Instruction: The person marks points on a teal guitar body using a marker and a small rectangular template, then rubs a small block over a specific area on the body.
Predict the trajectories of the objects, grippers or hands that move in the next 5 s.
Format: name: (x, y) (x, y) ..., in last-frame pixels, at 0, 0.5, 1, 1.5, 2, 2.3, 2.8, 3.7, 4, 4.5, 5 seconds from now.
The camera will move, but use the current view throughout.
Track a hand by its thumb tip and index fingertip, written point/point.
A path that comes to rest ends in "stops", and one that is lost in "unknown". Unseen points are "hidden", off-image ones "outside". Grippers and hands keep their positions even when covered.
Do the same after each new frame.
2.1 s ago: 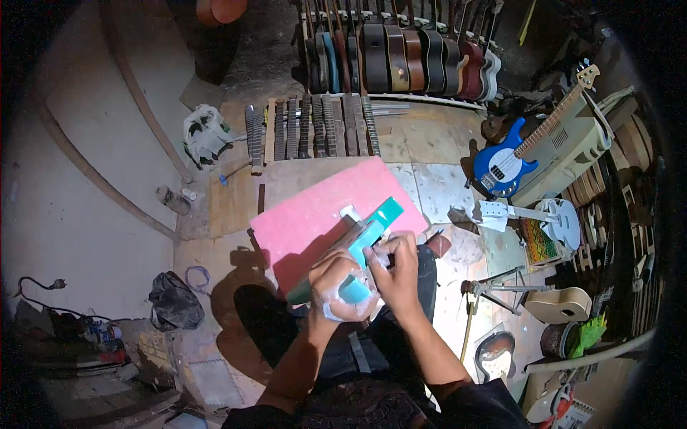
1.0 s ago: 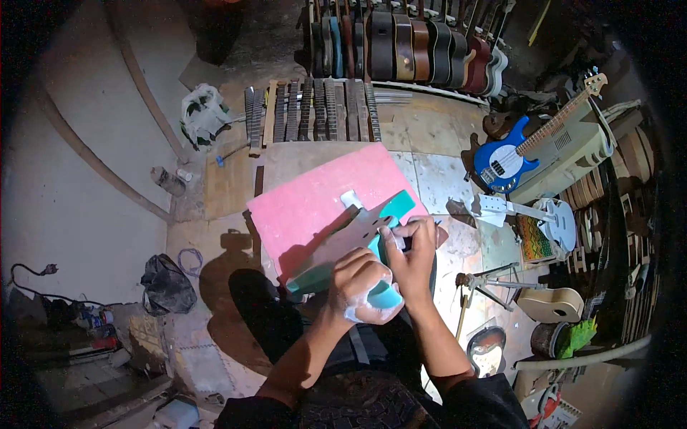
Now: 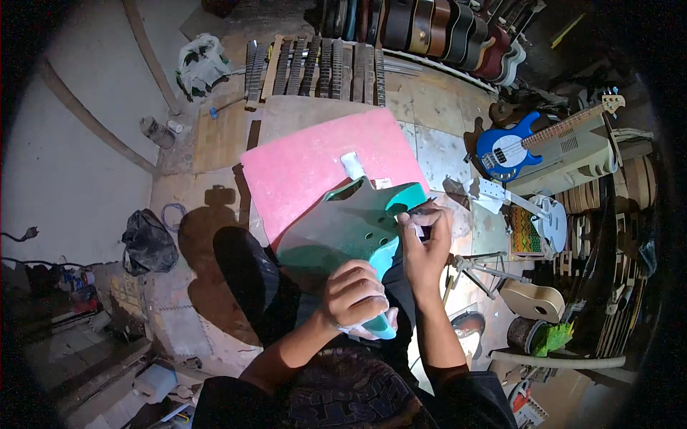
small folded piece of sandpaper: (416, 227) (408, 237) (398, 266) (413, 253) (406, 263) (409, 256) (400, 273) (392, 321) (405, 332) (396, 331) (393, 318)
left hand: (394, 310)/(381, 306) (376, 320)/(365, 315) (379, 311)/(360, 308) (389, 301)/(384, 297) (391, 305)/(387, 306) (396, 308)/(394, 309) (390, 314)/(385, 313) (374, 320)/(366, 315) (372, 319)/(363, 313) (365, 319)/(356, 311) (362, 316)/(352, 309)
right hand: (398, 225)/(412, 230) (393, 238)/(402, 242) (385, 261)/(399, 259) (396, 244)/(411, 249) (398, 261)/(407, 261) (399, 264)/(408, 261) (392, 280)/(401, 276) (381, 317)/(393, 311) (385, 326)/(396, 319) (378, 328)/(392, 320) (376, 318)/(388, 310)

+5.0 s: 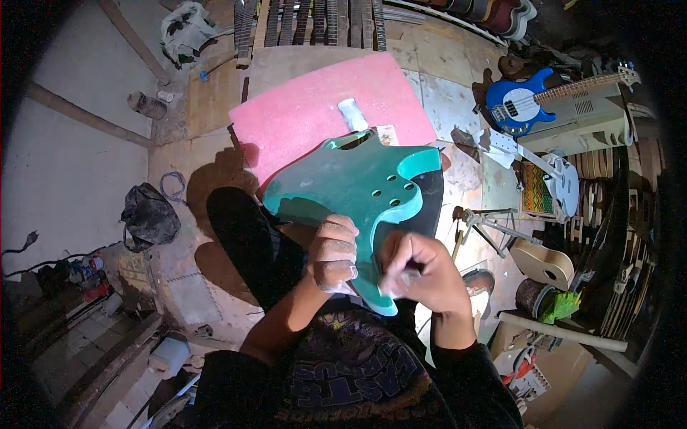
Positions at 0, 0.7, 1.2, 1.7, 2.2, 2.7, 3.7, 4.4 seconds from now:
teal guitar body: (342, 186) (344, 183) (330, 163) (333, 161) (327, 161) (328, 160) (334, 165) (334, 163)
small folded piece of sandpaper: (397, 282) (441, 201) (410, 209) (371, 176) (376, 187) (377, 163) (385, 146) (389, 161)
left hand: (362, 278)/(351, 270) (395, 269)/(373, 258) (340, 228)/(325, 231) (365, 226)/(343, 227) (372, 229)/(353, 231) (377, 227)/(357, 227) (366, 225)/(349, 228) (372, 229)/(355, 229)
right hand: (376, 281)/(391, 272) (441, 198)/(444, 192) (402, 206)/(403, 199) (368, 177)/(372, 164) (367, 178)/(382, 173) (366, 162)/(384, 161) (373, 140)/(395, 148) (380, 147)/(399, 150)

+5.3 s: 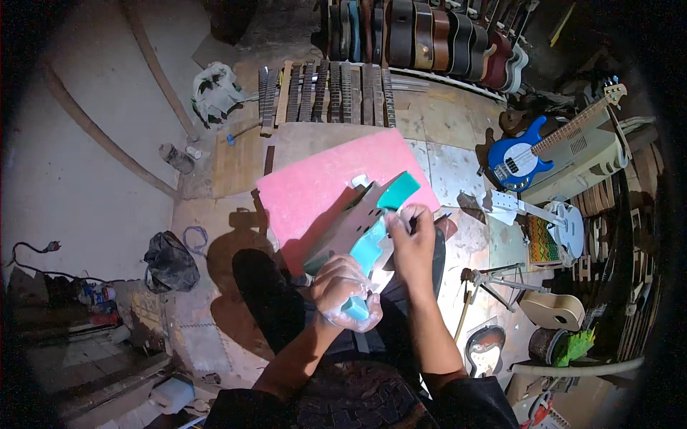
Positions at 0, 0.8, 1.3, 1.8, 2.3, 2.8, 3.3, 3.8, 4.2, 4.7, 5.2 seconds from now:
small folded piece of sandpaper: (395, 218) (391, 234) (386, 247) (380, 246) (382, 241) (382, 230) (394, 204) (386, 257) (391, 292) (394, 268) (389, 266)
left hand: (371, 289)/(359, 289) (372, 289)/(358, 286) (374, 288)/(359, 285) (373, 281)/(357, 282) (375, 288)/(360, 285) (373, 281)/(357, 281) (371, 289)/(357, 287) (369, 286)/(354, 285) (364, 283)/(348, 283) (389, 301)/(376, 302) (401, 309)/(386, 307)
right hand: (388, 215)/(399, 218) (381, 224)/(394, 228) (377, 234)/(391, 238) (366, 237)/(384, 237) (369, 235)/(387, 237) (368, 229)/(387, 228) (383, 204)/(394, 207) (391, 259)/(384, 205) (397, 294)/(376, 262) (392, 263)/(399, 255) (394, 261)/(396, 251)

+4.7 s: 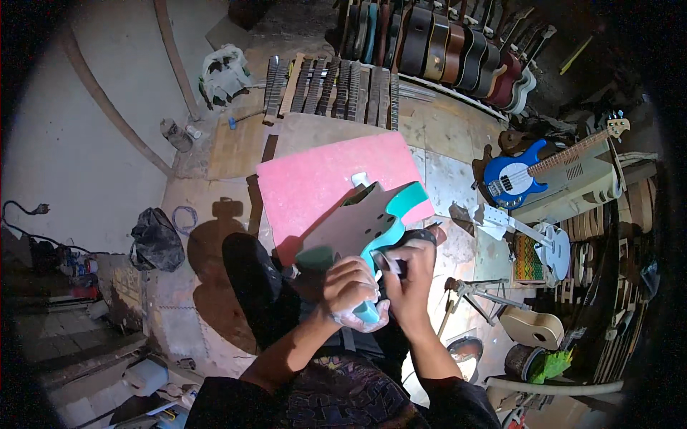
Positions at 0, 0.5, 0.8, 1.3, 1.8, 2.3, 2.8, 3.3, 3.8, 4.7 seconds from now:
small folded piece of sandpaper: (392, 264) (386, 262) (384, 261) (434, 230) (433, 282) (380, 282) (378, 270) (372, 279) (366, 322) (402, 242)
left hand: (385, 296)/(372, 295) (394, 306)/(380, 301) (393, 300)/(377, 296) (398, 315)/(386, 314) (395, 318)/(387, 316) (385, 317)/(372, 314) (380, 312)/(370, 314) (368, 315)/(352, 311) (361, 315)/(349, 309) (386, 316)/(371, 309)
right hand: (390, 259)/(398, 252) (392, 258)/(396, 247) (391, 254)/(395, 249) (432, 236)/(441, 232) (432, 290)/(426, 261) (396, 306)/(377, 277) (397, 300)/(375, 271) (397, 312)/(367, 292) (397, 332)/(368, 328) (412, 279)/(396, 251)

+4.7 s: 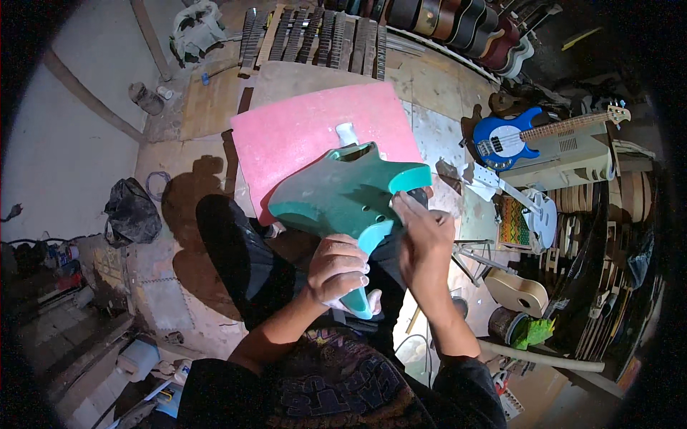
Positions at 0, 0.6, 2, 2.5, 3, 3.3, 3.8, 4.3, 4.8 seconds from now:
teal guitar body: (339, 197) (341, 194) (349, 187) (350, 183) (346, 184) (346, 184) (345, 184) (338, 176) (340, 179)
small folded piece of sandpaper: (398, 203) (391, 192) (387, 193) (387, 183) (384, 183) (381, 178) (372, 182) (363, 178) (362, 173)
left hand: (381, 286)/(364, 280) (363, 285)/(341, 273) (355, 282)/(329, 265) (353, 279)/(327, 262) (338, 268)/(317, 248) (336, 268)/(315, 246) (329, 266)/(311, 249) (275, 219)/(262, 206) (279, 226)/(264, 220)
right hand: (409, 244)/(392, 213) (401, 225)/(386, 193) (394, 229)/(390, 191) (393, 226)/(387, 188) (388, 225)/(382, 189) (383, 222)/(377, 183) (380, 213)/(372, 179) (365, 204)/(358, 164) (368, 206)/(364, 170)

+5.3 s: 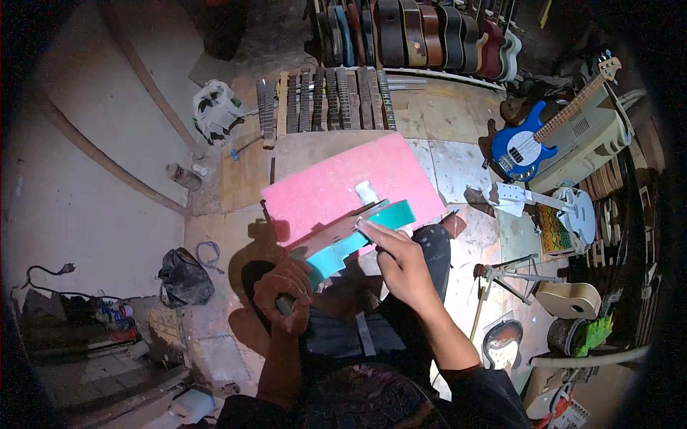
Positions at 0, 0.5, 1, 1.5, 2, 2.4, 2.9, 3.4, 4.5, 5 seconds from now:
teal guitar body: (339, 240) (339, 246) (338, 246) (339, 245) (339, 245) (341, 246) (339, 241) (343, 226) (324, 220) (328, 229)
small folded piece of sandpaper: (363, 226) (367, 237) (369, 230) (371, 232) (369, 249) (384, 234) (366, 229) (339, 227) (343, 219) (364, 201)
left hand: (311, 298)/(303, 292) (316, 308)/(314, 304) (317, 301)/(313, 295) (321, 303)/(316, 299) (318, 307)/(315, 303) (320, 305)/(317, 302) (304, 281)/(299, 282) (296, 260)/(287, 261) (288, 241)/(277, 231) (295, 260)/(287, 244)
right hand: (387, 253)/(365, 224) (394, 255)/(367, 235) (393, 252)/(368, 233) (396, 253)/(368, 234) (391, 261)/(365, 241) (401, 255)/(382, 228) (384, 258)/(369, 221) (354, 255)/(339, 228) (365, 258)/(346, 223) (379, 235)/(363, 199)

